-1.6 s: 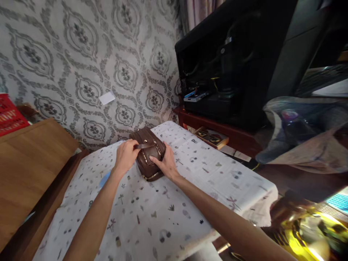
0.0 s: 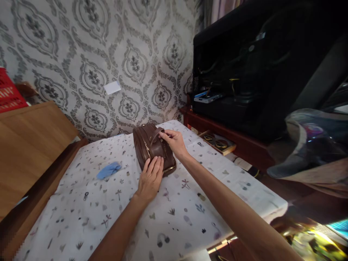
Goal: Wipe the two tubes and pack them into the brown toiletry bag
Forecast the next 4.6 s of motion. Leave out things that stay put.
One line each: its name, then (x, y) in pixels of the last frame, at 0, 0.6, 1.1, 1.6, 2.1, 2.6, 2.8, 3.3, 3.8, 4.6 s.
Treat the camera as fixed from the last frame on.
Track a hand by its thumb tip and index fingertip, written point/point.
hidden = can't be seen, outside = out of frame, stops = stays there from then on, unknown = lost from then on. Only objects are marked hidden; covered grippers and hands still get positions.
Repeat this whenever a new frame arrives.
brown leather toiletry bag: (154, 149) (152, 149) (152, 149) (152, 149) (151, 148) (150, 148) (150, 148) (148, 149) (145, 151) (143, 151)
left hand: (160, 171)/(164, 159) (157, 173)/(163, 161) (157, 173)/(163, 160) (162, 171)/(168, 158) (169, 162)/(170, 156) (170, 162)/(170, 156) (169, 161)/(170, 155) (152, 171)/(157, 158) (152, 172)/(155, 160) (153, 173)/(156, 161)
right hand: (158, 132)/(160, 139) (164, 136)/(162, 139) (163, 136)/(164, 142) (163, 136)/(162, 141) (163, 139)/(161, 139) (162, 138)/(162, 142) (161, 138)/(163, 144) (155, 143)/(162, 152) (148, 150)/(146, 144) (139, 150)/(145, 144)

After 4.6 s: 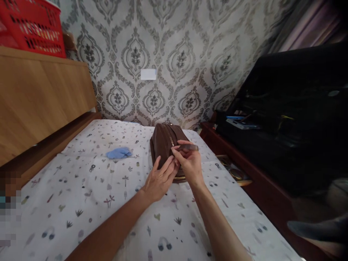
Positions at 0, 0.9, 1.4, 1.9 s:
right hand: (173, 149)/(177, 144) (179, 149)/(178, 152) stops

